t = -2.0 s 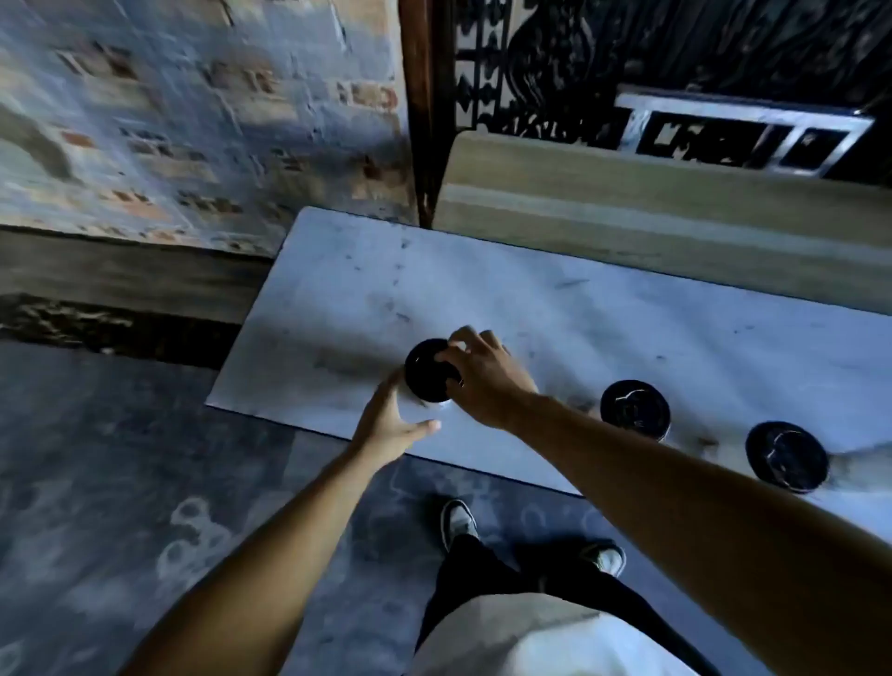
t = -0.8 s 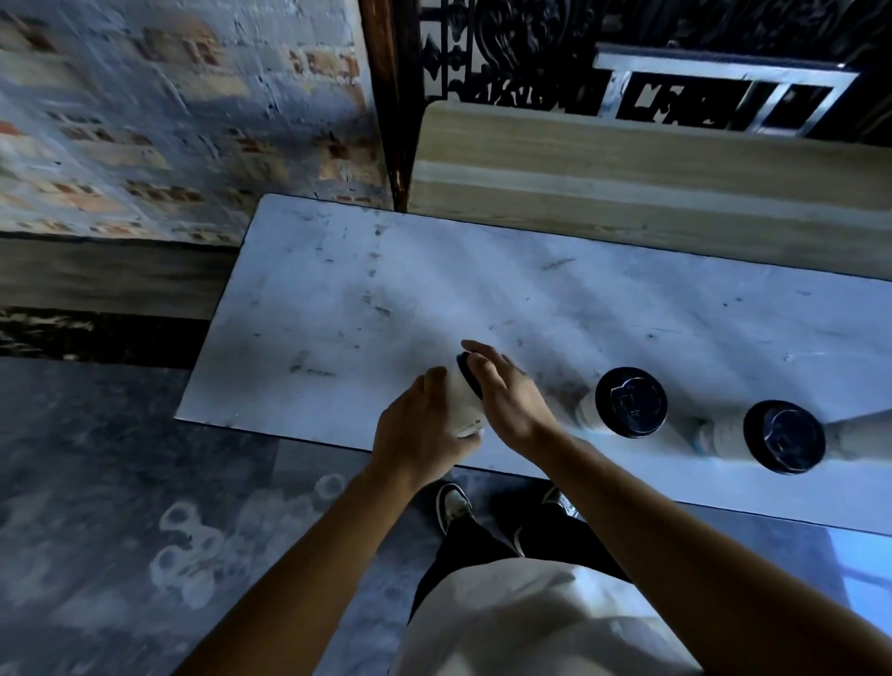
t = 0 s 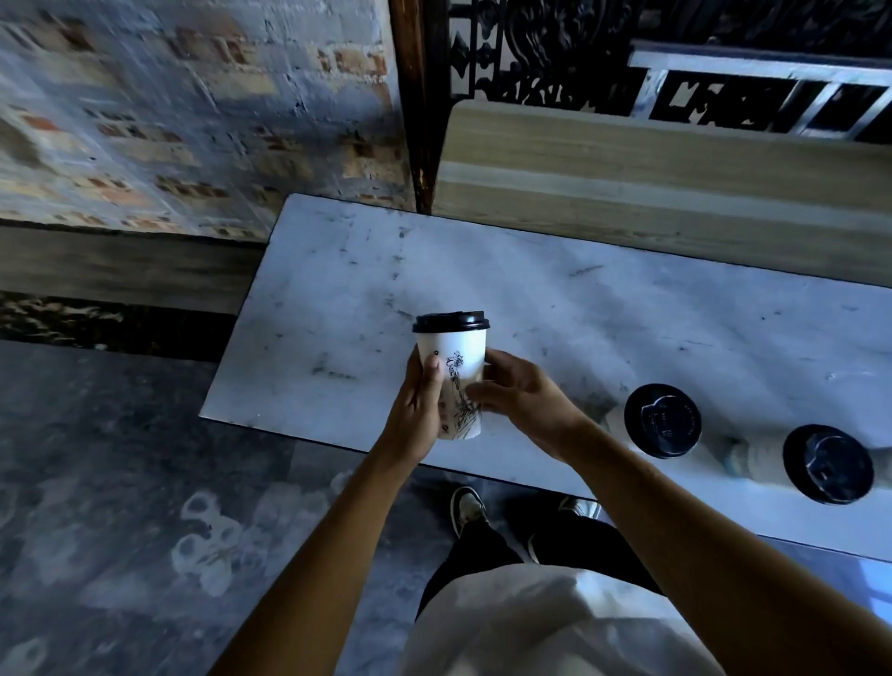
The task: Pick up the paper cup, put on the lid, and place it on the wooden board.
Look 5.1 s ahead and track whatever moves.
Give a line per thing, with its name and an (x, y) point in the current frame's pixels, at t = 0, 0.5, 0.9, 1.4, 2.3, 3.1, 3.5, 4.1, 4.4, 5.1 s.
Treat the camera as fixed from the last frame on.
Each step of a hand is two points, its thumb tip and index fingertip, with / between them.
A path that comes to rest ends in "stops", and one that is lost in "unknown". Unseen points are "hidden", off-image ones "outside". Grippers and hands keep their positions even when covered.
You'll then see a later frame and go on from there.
white paper cup with black lid: (454, 374) (450, 327) (488, 284) (517, 255) (434, 209) (419, 189) (434, 188) (467, 157) (468, 125) (463, 138)
left hand: (434, 360)/(441, 345) (417, 321)/(414, 310) (476, 308)/(451, 278) (480, 270)/(485, 248) (417, 235)/(404, 208) (391, 212)/(394, 191) (421, 220)/(419, 190) (452, 195)/(448, 164) (444, 179)/(455, 147) (440, 196)/(436, 162)
right hand: (470, 394)/(457, 366) (454, 343)/(454, 323) (515, 296)/(509, 271) (526, 275)/(524, 250) (445, 252)/(440, 237) (435, 238)/(452, 199) (457, 247)/(475, 207) (478, 198)/(485, 166) (489, 163)/(479, 141) (474, 190)/(500, 161)

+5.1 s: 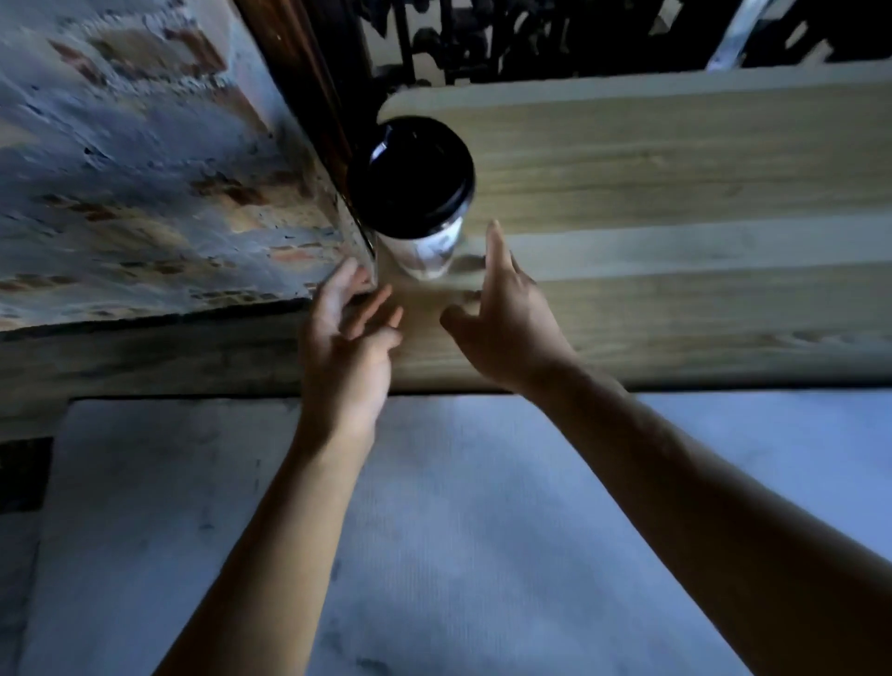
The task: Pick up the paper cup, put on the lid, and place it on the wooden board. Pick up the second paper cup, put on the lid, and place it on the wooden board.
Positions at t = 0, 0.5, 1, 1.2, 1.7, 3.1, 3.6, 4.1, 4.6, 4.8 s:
left hand: (391, 345)/(368, 270) outside outside outside unknown
right hand: (462, 318)/(501, 233) outside outside unknown

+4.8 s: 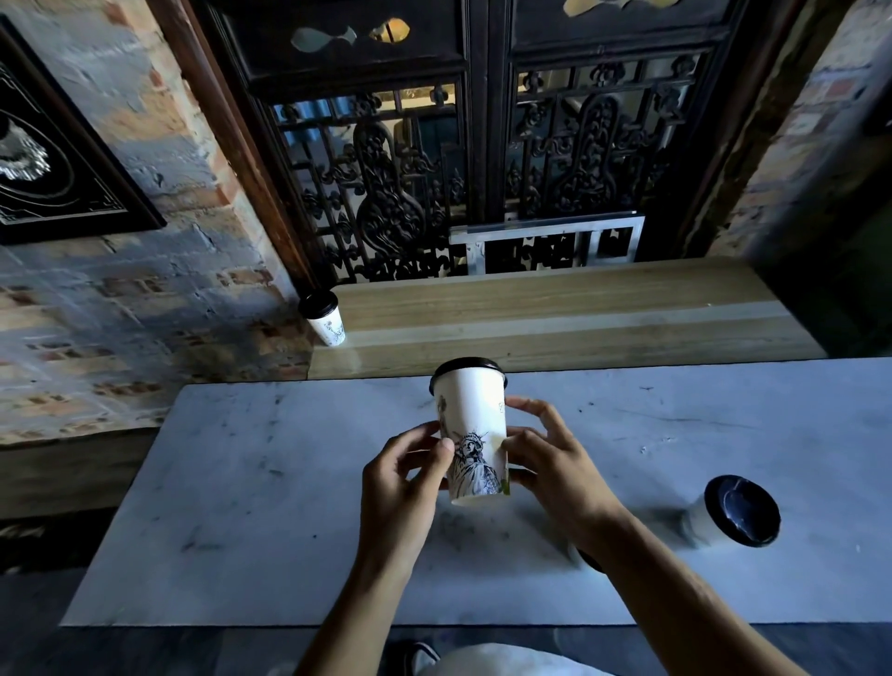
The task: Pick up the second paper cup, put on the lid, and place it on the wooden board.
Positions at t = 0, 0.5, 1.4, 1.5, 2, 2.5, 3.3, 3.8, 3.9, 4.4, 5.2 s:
white paper cup with black lid: (472, 429) (466, 439) (480, 433) (481, 432) (483, 432) (479, 423) (470, 418) (423, 358) (413, 330) (404, 310) (400, 311)
left hand: (447, 440)/(445, 427) (430, 463)/(439, 434) (446, 451)/(451, 436) (453, 450)/(453, 437) (447, 446)/(455, 433) (466, 438)/(459, 431) (447, 446)/(450, 425) (409, 376)/(408, 358) (398, 361)/(403, 339) (392, 346)/(393, 321) (399, 353)/(382, 329)
right hand: (508, 444)/(498, 418) (486, 454)/(481, 418) (508, 444)/(498, 412) (515, 441)/(503, 412) (503, 444)/(504, 402) (511, 446)/(503, 407) (507, 430)/(494, 405) (441, 368)/(437, 349) (428, 351)/(425, 334) (413, 336)/(413, 313) (403, 333)/(426, 316)

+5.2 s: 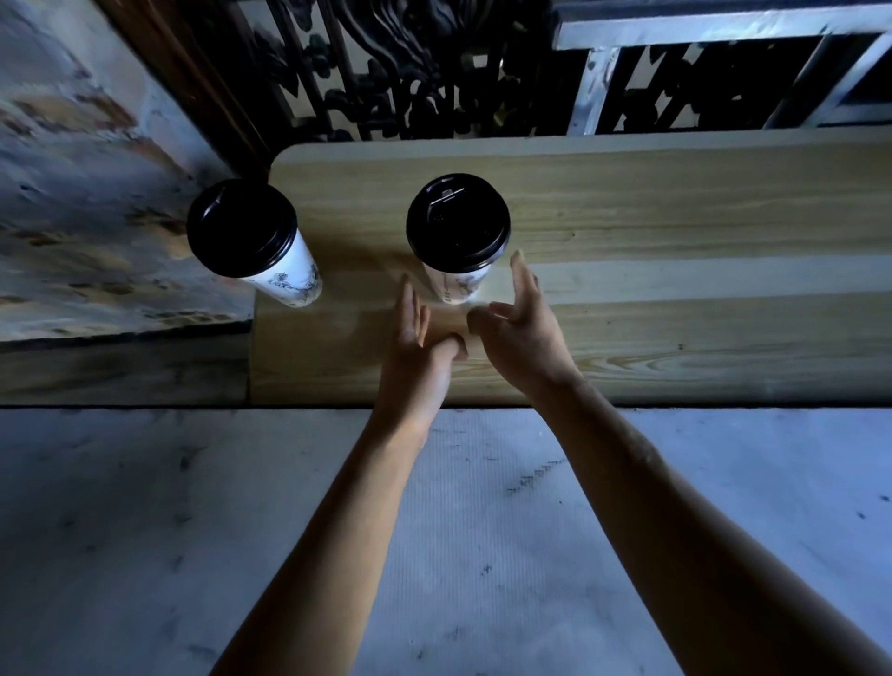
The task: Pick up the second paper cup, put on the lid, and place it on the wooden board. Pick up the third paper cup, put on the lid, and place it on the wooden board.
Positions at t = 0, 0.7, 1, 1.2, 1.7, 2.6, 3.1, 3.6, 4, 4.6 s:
left hand: (455, 354)/(406, 282) outside outside outside outside unknown
right hand: (471, 319)/(511, 253) outside outside outside outside unknown

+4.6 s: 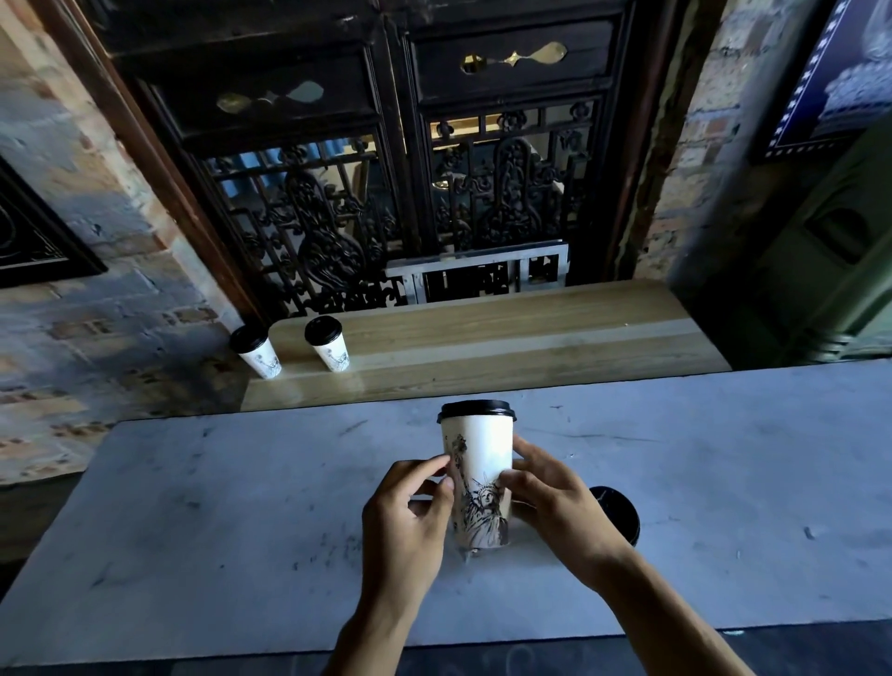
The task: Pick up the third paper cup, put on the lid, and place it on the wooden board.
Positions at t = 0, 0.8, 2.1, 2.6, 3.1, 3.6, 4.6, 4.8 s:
white paper cup with black lid: (478, 473) (495, 488) (462, 472) (466, 461) (461, 452) (447, 442) (448, 391) (431, 358)
left hand: (445, 478)/(449, 460) (454, 498)/(465, 477) (443, 488)/(427, 460) (443, 479)/(438, 462) (430, 481)/(430, 451) (431, 469)/(420, 444) (437, 423)/(423, 400) (420, 386)/(409, 365)
right hand: (500, 474)/(486, 442) (522, 491)/(498, 476) (494, 476)/(487, 448) (489, 472)/(488, 436) (486, 477)/(484, 432) (473, 472)/(470, 428) (454, 426)/(454, 396) (434, 389)/(441, 357)

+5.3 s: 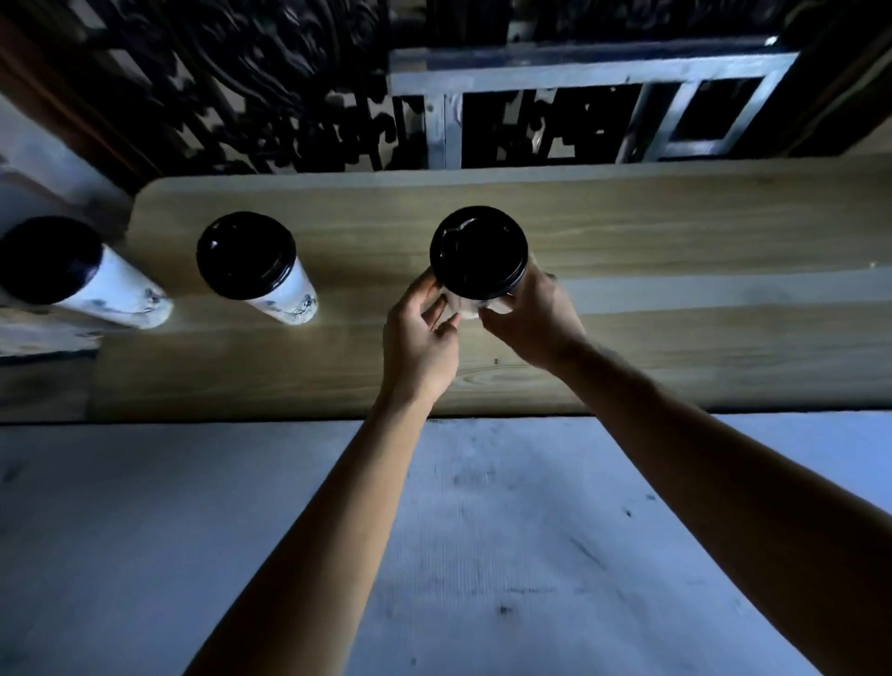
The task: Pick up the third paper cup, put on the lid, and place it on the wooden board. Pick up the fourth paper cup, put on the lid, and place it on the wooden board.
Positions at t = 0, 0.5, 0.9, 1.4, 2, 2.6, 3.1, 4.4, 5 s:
left hand: (451, 326)/(443, 275) (436, 370)/(414, 321) (545, 552)/(586, 511) outside outside outside unknown
right hand: (486, 308)/(499, 258) (518, 345)/(537, 278) (849, 545)/(822, 492) outside outside outside outside outside unknown

